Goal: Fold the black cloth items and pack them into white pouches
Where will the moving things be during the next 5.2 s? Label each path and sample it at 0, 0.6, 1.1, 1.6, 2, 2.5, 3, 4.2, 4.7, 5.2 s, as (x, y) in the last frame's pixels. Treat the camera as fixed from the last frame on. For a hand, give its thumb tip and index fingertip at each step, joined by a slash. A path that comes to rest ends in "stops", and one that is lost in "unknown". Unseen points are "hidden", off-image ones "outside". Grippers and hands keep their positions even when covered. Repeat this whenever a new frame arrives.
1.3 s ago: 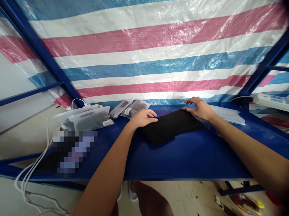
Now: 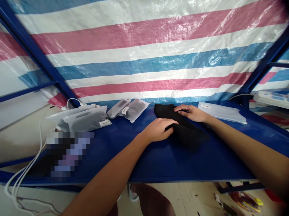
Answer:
black cloth garment: (182, 127) (166, 110) (169, 113) (168, 122) (169, 123) (171, 107) (167, 112) (160, 117) (159, 112) (158, 109)
left hand: (174, 129)/(181, 127) (160, 111)/(157, 102) (163, 110)/(162, 117) (165, 118)/(161, 106) (169, 117)/(163, 110) (159, 111)/(166, 112) (167, 115)/(162, 116) (158, 112)/(155, 116) (157, 112)/(157, 110) (154, 109)/(155, 110)
right hand: (178, 113)/(174, 112) (175, 110)/(173, 101) (178, 104)/(174, 110) (172, 120)/(169, 112) (172, 120)/(168, 112) (178, 110)/(176, 107) (170, 117)/(170, 114) (164, 116)/(166, 122) (162, 111)/(163, 111) (157, 120)/(156, 112)

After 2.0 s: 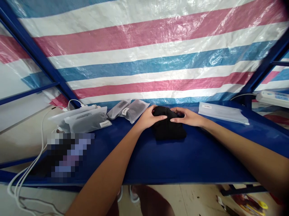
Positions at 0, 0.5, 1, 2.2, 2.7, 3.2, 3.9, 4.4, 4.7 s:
black cloth garment: (168, 124) (171, 108) (166, 113) (160, 118) (159, 112) (157, 110) (162, 112) (163, 116) (166, 116)
left hand: (168, 117)/(162, 110) (158, 112)/(165, 113) (167, 115)/(162, 117) (158, 112)/(155, 117) (156, 112)/(157, 111) (154, 109)/(155, 111) (159, 116)/(162, 111) (158, 110)/(156, 115) (159, 112)/(160, 114)
right hand: (172, 121)/(167, 113) (178, 110)/(176, 107) (170, 118)/(170, 114) (164, 117)/(166, 123) (162, 112)/(163, 112) (156, 121)/(156, 113) (162, 117)/(161, 110) (163, 114)/(164, 114) (163, 116)/(167, 116)

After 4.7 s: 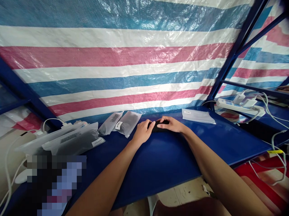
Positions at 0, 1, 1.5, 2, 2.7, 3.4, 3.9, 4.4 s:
black cloth garment: (160, 126) (174, 108) (161, 122) (169, 110) (174, 111) stops
translucent white pouch: (198, 116) (198, 116) (174, 117) (155, 121) stops
left hand: (154, 123)/(154, 125) (152, 121)/(153, 119) (159, 132)/(158, 121) (157, 128)/(160, 128) (152, 126)/(156, 126) stops
right hand: (158, 126)/(160, 125) (170, 113)/(176, 111) (162, 124)/(159, 125) (173, 105)/(166, 111) (175, 106)/(171, 110) stops

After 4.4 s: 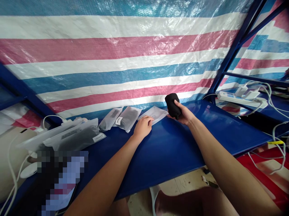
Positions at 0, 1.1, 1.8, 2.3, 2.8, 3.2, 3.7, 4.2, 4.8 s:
black cloth garment: (173, 106) (171, 101) (159, 111) (157, 115) (159, 119) (158, 117) (153, 115) (150, 117) (147, 113)
left hand: (151, 121)/(155, 121) (149, 119)/(154, 115) (150, 121)/(155, 107) (152, 119)/(155, 108) (154, 124)/(162, 111) (150, 122)/(159, 109) (145, 117)/(151, 109) (149, 117)/(151, 114) (158, 120)/(160, 119)
right hand: (174, 101)/(171, 104) (170, 105)/(170, 102) (155, 118)/(161, 113) (155, 126)/(155, 109) (160, 118)/(155, 114) (156, 123)/(153, 118) (158, 119)/(162, 119) (160, 124)/(158, 117) (160, 119)/(159, 120)

